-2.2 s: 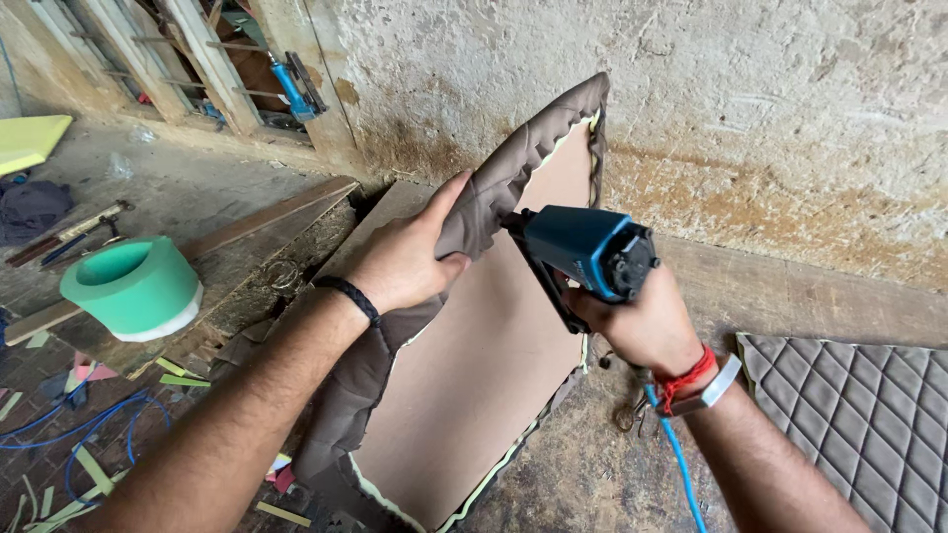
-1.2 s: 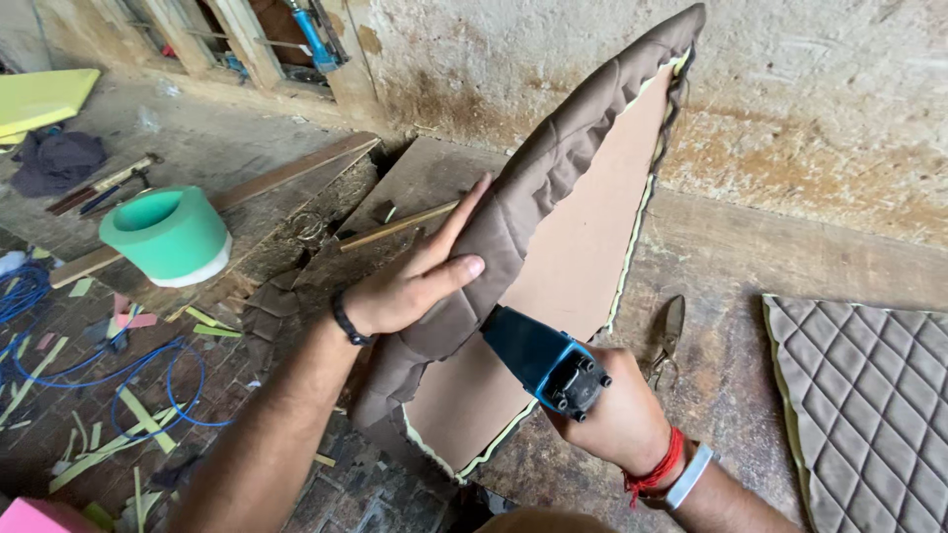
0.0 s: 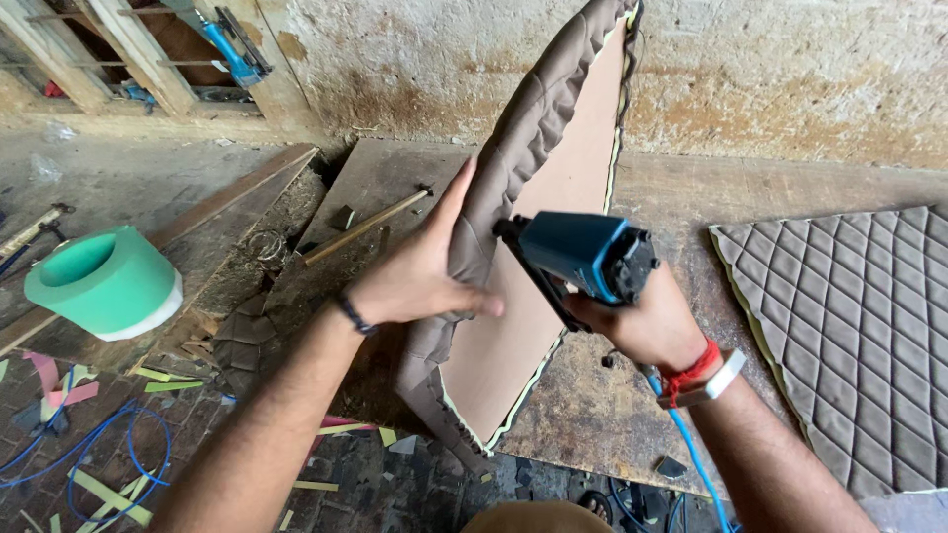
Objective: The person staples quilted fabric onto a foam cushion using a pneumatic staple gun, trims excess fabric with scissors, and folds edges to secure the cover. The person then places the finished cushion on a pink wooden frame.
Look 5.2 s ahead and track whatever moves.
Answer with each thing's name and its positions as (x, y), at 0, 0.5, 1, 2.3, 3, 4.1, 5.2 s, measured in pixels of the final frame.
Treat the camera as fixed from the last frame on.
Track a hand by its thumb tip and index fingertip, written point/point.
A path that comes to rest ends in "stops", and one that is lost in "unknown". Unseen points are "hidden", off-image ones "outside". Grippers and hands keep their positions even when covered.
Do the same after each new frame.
blue pneumatic staple gun: (578, 264) (523, 337) (577, 294) (572, 372) (517, 417) (692, 389) hidden
brown quilted upholstered cushion: (533, 222) (512, 227) (534, 237) (560, 256) (545, 257) (557, 238) (597, 353)
left hand: (506, 302)/(468, 150) (448, 277)/(423, 198) (481, 298)/(445, 197) (479, 398)/(427, 302) (455, 399)/(413, 302) (443, 335)/(413, 290) (596, 499)/(621, 448)
right hand: (573, 310)/(568, 255) (523, 374)/(524, 342) (563, 333)/(556, 283) (565, 421)/(565, 401) (540, 456)/(523, 415) (674, 389)/(688, 356) (785, 400)/(786, 414)

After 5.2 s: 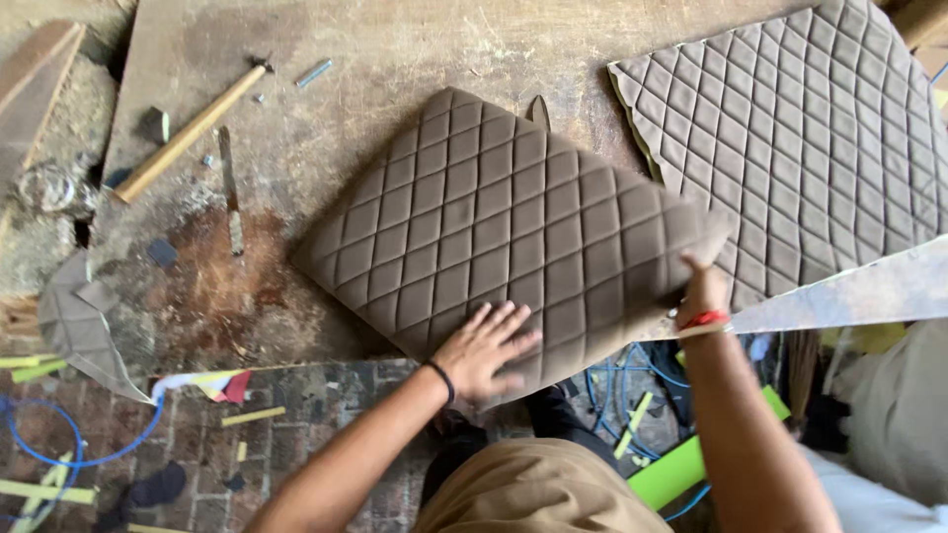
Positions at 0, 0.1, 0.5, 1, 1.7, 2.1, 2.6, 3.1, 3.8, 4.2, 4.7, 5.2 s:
brown quilted upholstered cushion: (504, 237) (494, 236) (486, 246) (464, 256) (299, 475) outside outside outside outside stops
left hand: (521, 378)/(539, 326) (529, 351)/(541, 308) (450, 274)/(429, 238) (382, 383)/(404, 394) outside outside outside outside outside outside outside/(257, 528) (518, 417)/(527, 409)
right hand: (682, 243)/(682, 254) (650, 263)/(678, 258) (643, 250)/(685, 215) (617, 184)/(623, 189) (335, 352)/(343, 338) (185, 474)/(208, 449) outside outside outside outside (340, 513)/(363, 475) outside/(637, 531)

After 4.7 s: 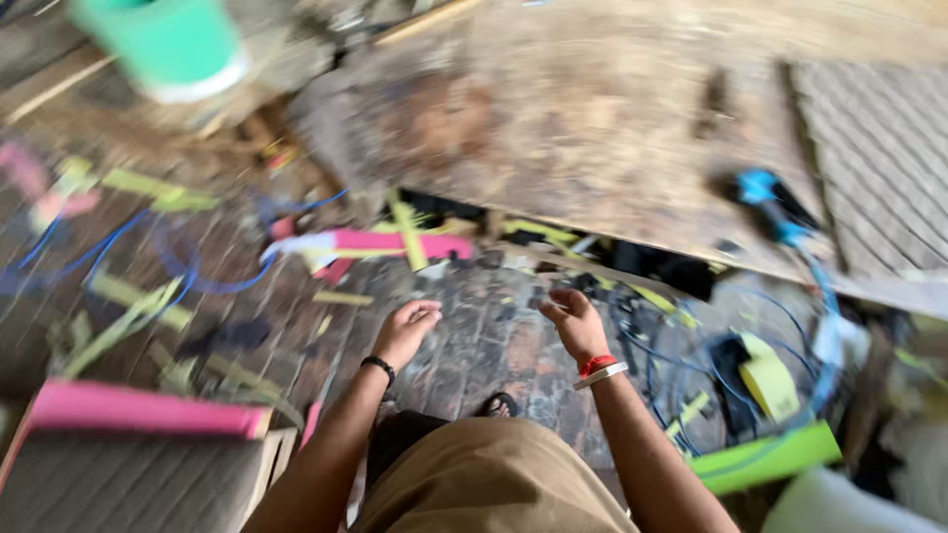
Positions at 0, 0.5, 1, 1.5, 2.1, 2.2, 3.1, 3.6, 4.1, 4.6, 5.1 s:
yellow foam-padded board: (525, 510) (525, 510) (525, 510) (525, 510) (550, 510) (554, 511) outside (590, 527) (569, 515) (683, 500) (748, 345)
left hand: (443, 307)/(445, 300) (667, 294)/(671, 296) (764, 440)/(759, 446) (670, 481)/(666, 484) (570, 406)/(571, 407) (566, 411)/(568, 410) (560, 423)/(573, 426) (609, 407)/(660, 397) (555, 383)/(558, 378) (721, 372)/(688, 386) (581, 197)/(599, 219)
right hand: (534, 294)/(545, 283) (744, 426)/(742, 429) (654, 532)/outside (535, 509)/outside (534, 523)/(528, 529) (529, 520)/(524, 523) (565, 487)/(564, 489) (547, 508)/outside (532, 520)/(546, 529) outside/(671, 532) (689, 427)/(724, 369)

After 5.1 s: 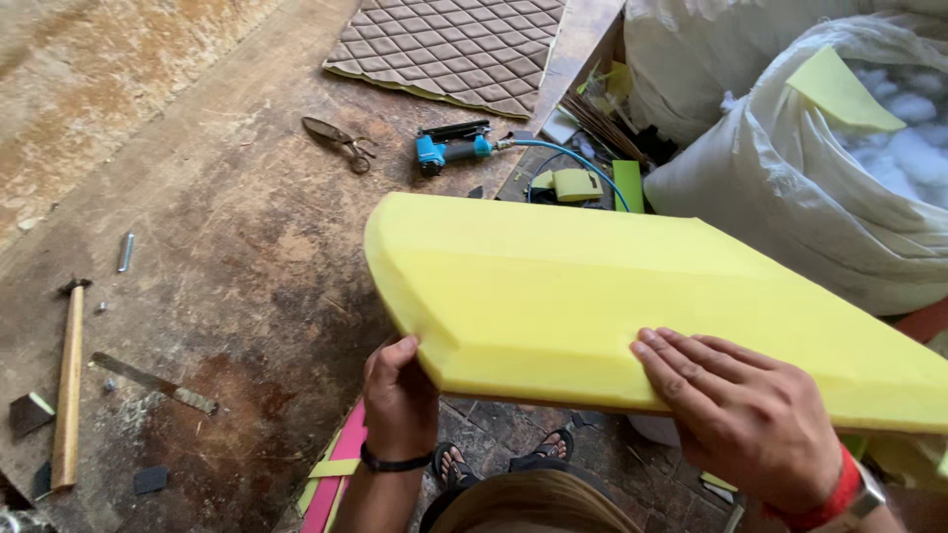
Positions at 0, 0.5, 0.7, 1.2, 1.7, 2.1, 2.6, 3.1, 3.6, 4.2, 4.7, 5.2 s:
blue pneumatic staple gun: (450, 148) (450, 148) (450, 148) (450, 148) (450, 148) (450, 148) (450, 148) (469, 114) stops
yellow foam-padded board: (622, 311) (358, 322) (345, 322) (320, 296) (313, 303) (335, 310) (332, 321) (358, 341) (350, 264) (353, 244) stops
brown quilted fabric sheet: (452, 47) (452, 47) (452, 47) (452, 47) (452, 47) (452, 47) (452, 47) (452, 47) (452, 47) (452, 47) (452, 47) outside
large metal scissors: (341, 142) (341, 142) (341, 142) (341, 142) (341, 142) (341, 142) (341, 142) (341, 142) (341, 142) (350, 145) (231, 125) (231, 125)
left hand: (403, 354)/(429, 338) (277, 473)/(291, 445) (265, 454)/(278, 431) (214, 418)/(224, 392) (200, 340)/(157, 339) (425, 380)/(438, 395) (432, 363)/(427, 382) (416, 452)/(383, 464) (328, 397)/(303, 407) (398, 284)/(330, 269) (398, 290)/(328, 275) (397, 278)/(331, 266)
right hand: (680, 392)/(640, 344) (420, 403)/(382, 388) (415, 424)/(384, 394) (446, 245)/(463, 256) (470, 387)/(481, 387) (450, 279)/(457, 281) (437, 210)/(414, 180) (469, 159)/(440, 138) (447, 190)/(443, 160) (379, 151)/(381, 131) (364, 119)/(354, 93) (408, 27)/(405, 19)

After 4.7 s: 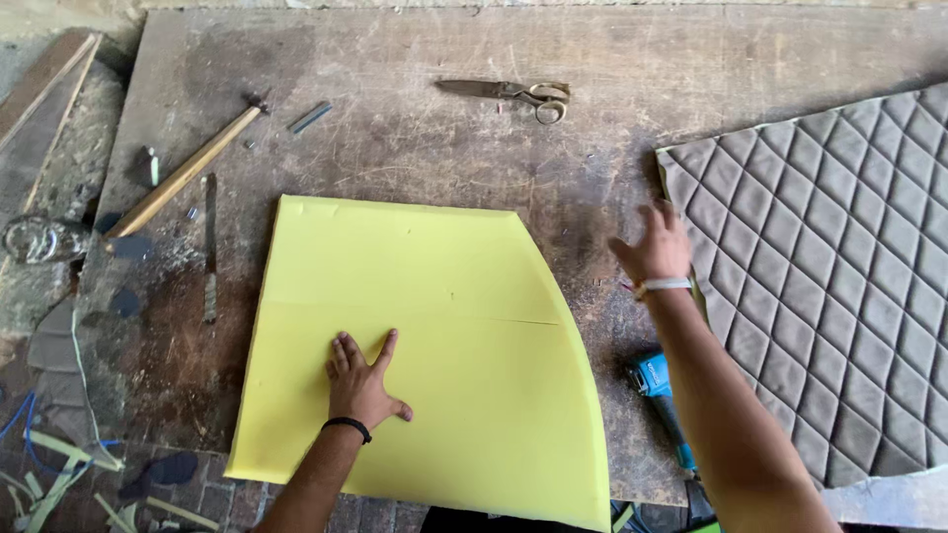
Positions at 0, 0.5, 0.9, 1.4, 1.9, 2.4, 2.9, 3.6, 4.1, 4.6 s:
brown quilted fabric sheet: (822, 281) (890, 279) (474, 363) (491, 336) (490, 328) (498, 350) (524, 304) (453, 252) (484, 360) (434, 365)
left hand: (411, 417)/(391, 329) (429, 401)/(406, 320) (251, 378)/(279, 334) (317, 391)/(302, 361) (400, 489)/(430, 431) (437, 429)/(433, 436) (268, 322)/(257, 297) (328, 372)/(329, 360) (207, 428)/(210, 414) (261, 439)/(234, 412)
right hand: (608, 241)/(641, 204) (783, 256)/(798, 238) (327, 359)/(348, 310) (366, 406)/(410, 348) (639, 358)/(717, 355) (778, 312)/(794, 320) (423, 532)/(418, 525) (586, 311)/(580, 317) (553, 477)/(585, 458) (494, 512)/(487, 527)

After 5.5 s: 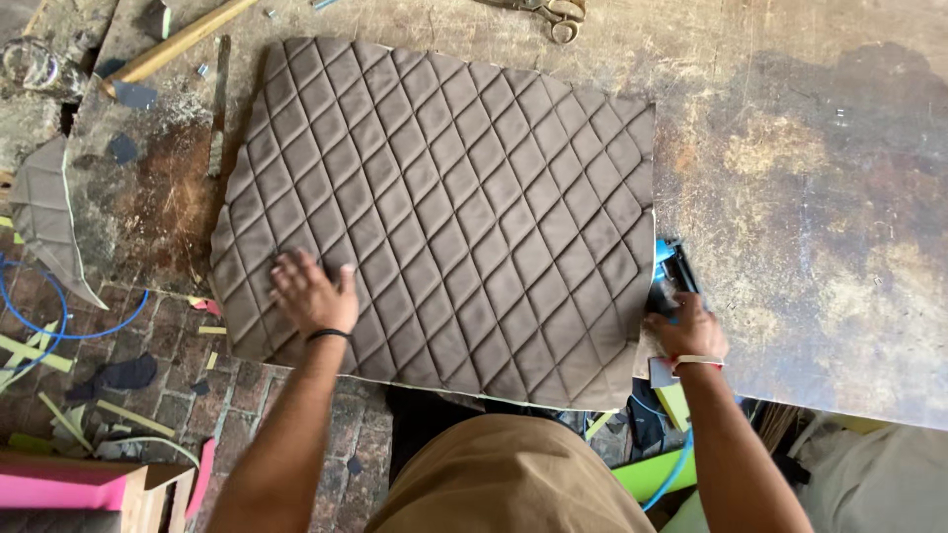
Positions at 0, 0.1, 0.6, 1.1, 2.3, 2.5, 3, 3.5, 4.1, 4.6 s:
blue pneumatic staple gun: (674, 281) (691, 281) (718, 289) (718, 289) (718, 289) (718, 289) (718, 289) (718, 289) (718, 289) hidden
left hand: (359, 262)/(310, 234) (412, 277)/(375, 245) (375, 270)/(345, 236) (439, 288)/(403, 242) (288, 267)/(238, 235) (267, 267)/(211, 263) (354, 299)/(332, 267) (354, 293)/(341, 249) (281, 308)/(243, 281) outside
right hand: (645, 317)/(681, 295) (672, 313)/(708, 294) (586, 305)/(591, 285) (547, 316)/(550, 289) (545, 311)/(550, 284) (547, 312)/(551, 286) (549, 311)/(553, 288) (548, 312)/(553, 288) (475, 301)/(476, 276) (291, 319)/(282, 313)

